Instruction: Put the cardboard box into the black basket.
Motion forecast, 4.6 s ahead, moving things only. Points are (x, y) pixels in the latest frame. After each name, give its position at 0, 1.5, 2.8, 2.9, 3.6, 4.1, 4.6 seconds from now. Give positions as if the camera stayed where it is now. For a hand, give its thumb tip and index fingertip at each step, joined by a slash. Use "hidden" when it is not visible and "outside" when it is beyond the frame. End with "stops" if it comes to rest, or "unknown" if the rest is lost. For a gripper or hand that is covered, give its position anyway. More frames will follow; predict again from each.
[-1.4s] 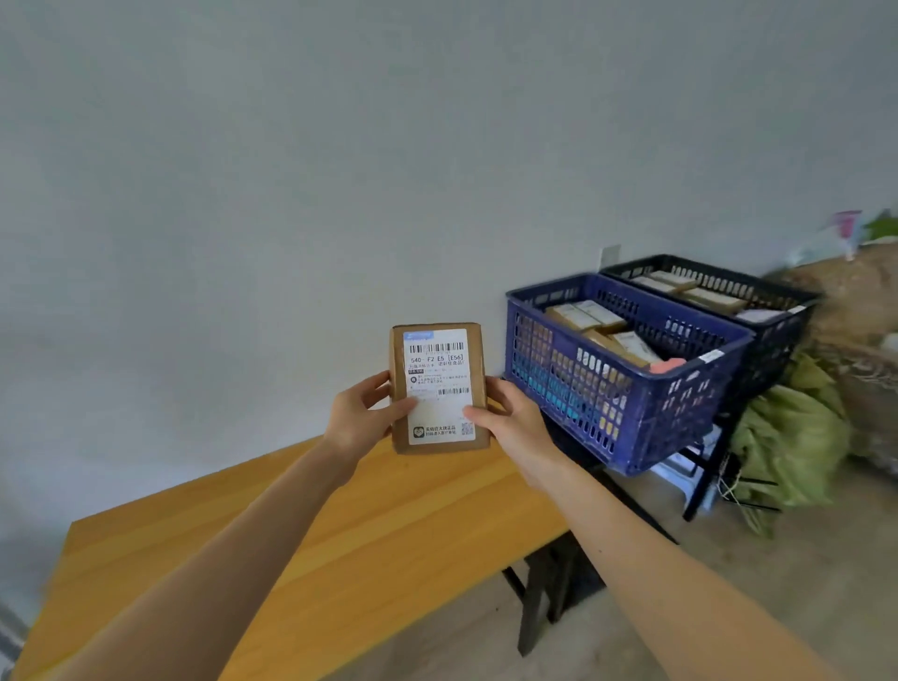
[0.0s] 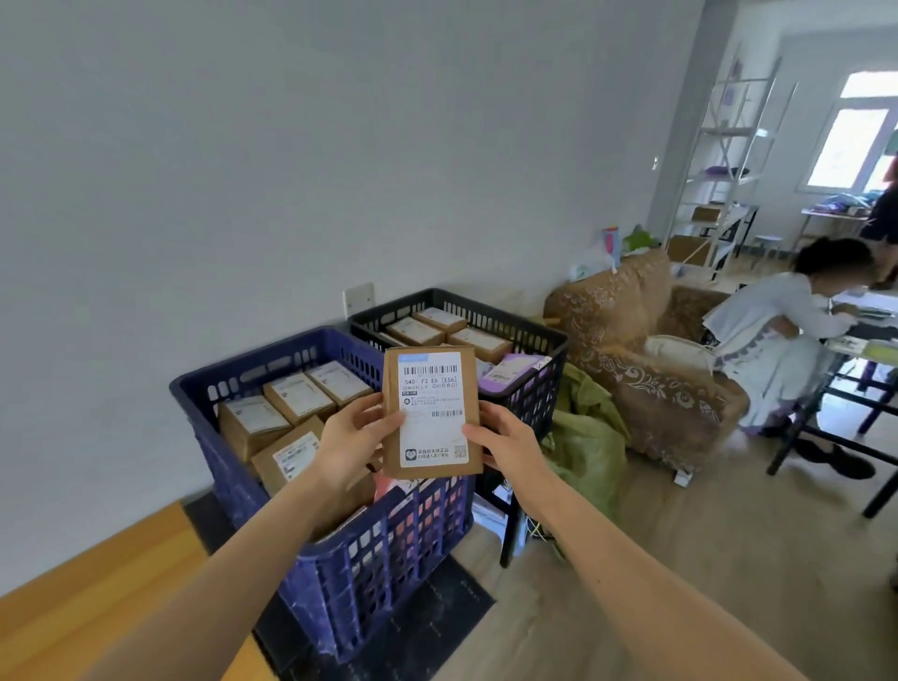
small cardboard box with white shipping label: (431, 411) (484, 314) (438, 362) (439, 360) (436, 368) (439, 363) (455, 350)
left hand: (402, 412)/(390, 394) (469, 320)/(455, 311) (442, 374)/(420, 359) (441, 371)/(418, 348) (442, 378)/(418, 351) (450, 361)/(435, 356) (452, 346)/(441, 333)
right hand: (463, 428)/(466, 402) (504, 310)/(494, 306) (451, 354)/(443, 351) (451, 349)/(442, 334) (444, 355)/(430, 339) (452, 345)/(443, 339) (464, 340)/(458, 351)

